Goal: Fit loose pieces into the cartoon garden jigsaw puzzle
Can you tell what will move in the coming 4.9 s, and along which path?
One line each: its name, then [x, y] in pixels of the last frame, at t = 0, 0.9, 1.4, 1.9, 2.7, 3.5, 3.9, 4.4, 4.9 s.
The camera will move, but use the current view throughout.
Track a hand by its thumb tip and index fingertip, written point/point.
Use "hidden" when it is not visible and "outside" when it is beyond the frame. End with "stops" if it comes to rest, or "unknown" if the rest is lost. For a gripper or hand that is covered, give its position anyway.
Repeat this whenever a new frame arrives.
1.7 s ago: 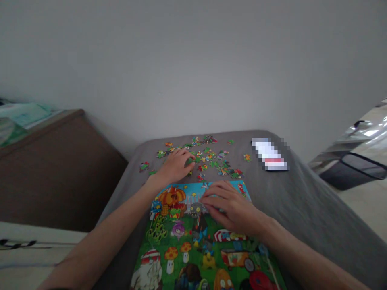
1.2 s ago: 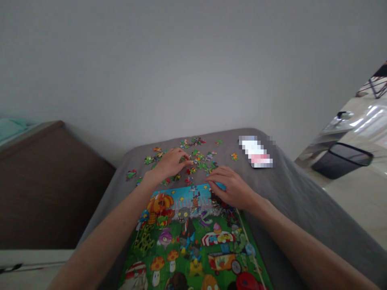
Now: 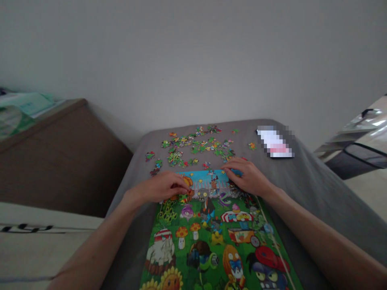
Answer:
jigsaw piece with pale backing: [188, 192] [186, 195] [190, 189] [186, 170] hidden hidden hidden hidden hidden
dark multicolored jigsaw piece: hidden hidden hidden hidden hidden [182, 150] [188, 151] [213, 168] [235, 179]
left hand: [189, 192]/[192, 197] [188, 196]/[186, 196] [193, 191]/[187, 193] [186, 171]/[187, 170] [172, 142]/[172, 139] [185, 150]/[186, 149] [192, 153]/[190, 152] [211, 167]/[212, 169] [190, 156]/[193, 151]
right hand: [226, 170]/[220, 172] [224, 172]/[219, 175] [223, 177]/[217, 180] [222, 180]/[215, 183] [220, 181]/[213, 184] [220, 180]/[215, 182] [223, 176]/[216, 175] [222, 176]/[215, 172] [237, 180]/[233, 182]

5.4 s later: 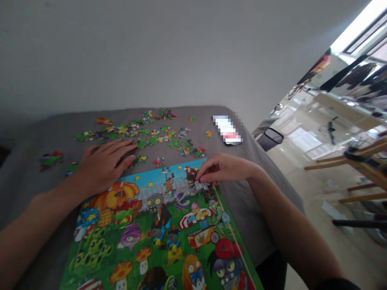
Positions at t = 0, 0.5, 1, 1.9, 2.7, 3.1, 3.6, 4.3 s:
dark multicolored jigsaw piece: [197, 181] [198, 179] [197, 176] [190, 186] [192, 192] [193, 194] [194, 193] hidden
right hand: [200, 182]/[196, 184] [199, 180]/[197, 180] [199, 179]/[193, 176] [191, 190]/[186, 186] [189, 193]/[181, 170] [190, 196]/[182, 173] [187, 196]/[182, 173] [193, 156]/[183, 150]

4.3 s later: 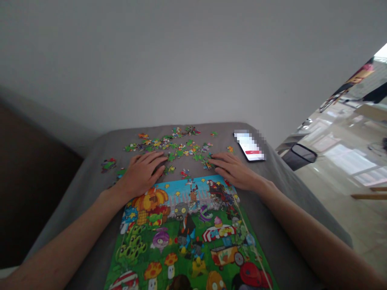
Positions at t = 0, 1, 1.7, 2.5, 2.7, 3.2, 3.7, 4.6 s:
gray-purple jigsaw piece: [207, 146] [206, 146] [199, 203] [197, 207] stops
orange jigsaw piece: [230, 149] [230, 149] [230, 149] [230, 149] [230, 149] [230, 149] [229, 152] [228, 160]
right hand: [216, 169]/[207, 163] [205, 149]/[204, 147] [201, 209]/[198, 205] [205, 204]/[198, 215] [209, 216]/[198, 216] [203, 186]/[198, 185] [226, 158]/[222, 150] [228, 166]/[223, 161]

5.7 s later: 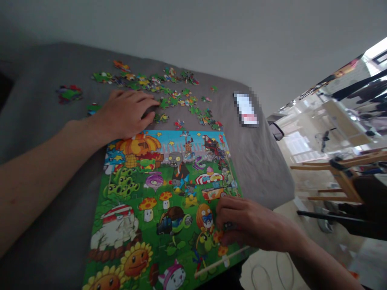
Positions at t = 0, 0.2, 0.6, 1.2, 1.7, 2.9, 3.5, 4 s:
orange jigsaw piece: [220, 236] [221, 239] [222, 249] [209, 239] [143, 212] [147, 209] stops
right hand: [220, 246]/[218, 237] [221, 248]/[224, 240] [221, 261]/[224, 246] [215, 234]/[206, 245] [142, 214]/[148, 213] [147, 211]/[156, 209] [147, 242]/[144, 228] [162, 261]/[150, 230]

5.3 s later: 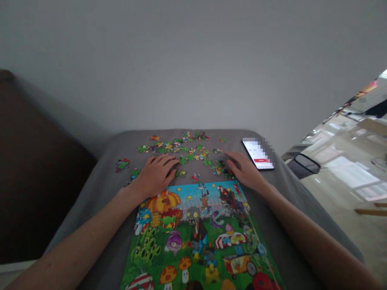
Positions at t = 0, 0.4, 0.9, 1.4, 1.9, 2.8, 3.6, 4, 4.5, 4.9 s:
dark purple jigsaw piece: [204, 136] [204, 136] [204, 136] [204, 136] [204, 136] [204, 136] [206, 143] [201, 138] [236, 194] [231, 192]
left hand: [175, 170]/[179, 162] [174, 166]/[177, 160] [159, 158]/[160, 153] [160, 161]/[161, 150] [166, 165]/[163, 151] [204, 142]/[201, 133] [205, 145]/[208, 141] [203, 138]/[201, 140] [233, 197]/[232, 195] [229, 193]/[228, 193]
right hand: [227, 162]/[220, 155] [227, 170]/[220, 165] [228, 172]/[220, 164] [227, 175]/[219, 164] [225, 172]/[219, 162] [223, 172]/[217, 162] [227, 167]/[220, 159] [228, 167]/[220, 162] stops

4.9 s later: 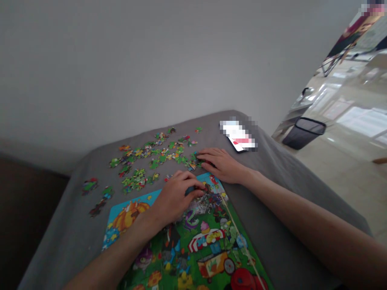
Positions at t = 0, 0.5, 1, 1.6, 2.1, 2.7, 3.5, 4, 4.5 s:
dark purple jigsaw piece: [206, 189] [205, 189] [212, 204] [209, 204] [210, 205] [214, 202] [210, 201] stops
left hand: [204, 191]/[206, 189] [206, 191]/[204, 187] [209, 202]/[212, 206] [208, 213]/[210, 194] [206, 218]/[207, 205] [211, 214]/[214, 200] [209, 215]/[211, 203] [224, 245]/[211, 206] [204, 261]/[205, 214]
right hand: [202, 164]/[195, 159] [202, 165]/[195, 159] [203, 166]/[196, 159] [203, 166]/[196, 158] [204, 166]/[195, 158] [204, 166]/[196, 159] [204, 166]/[195, 159] [204, 167]/[195, 162] [210, 159]/[203, 156]

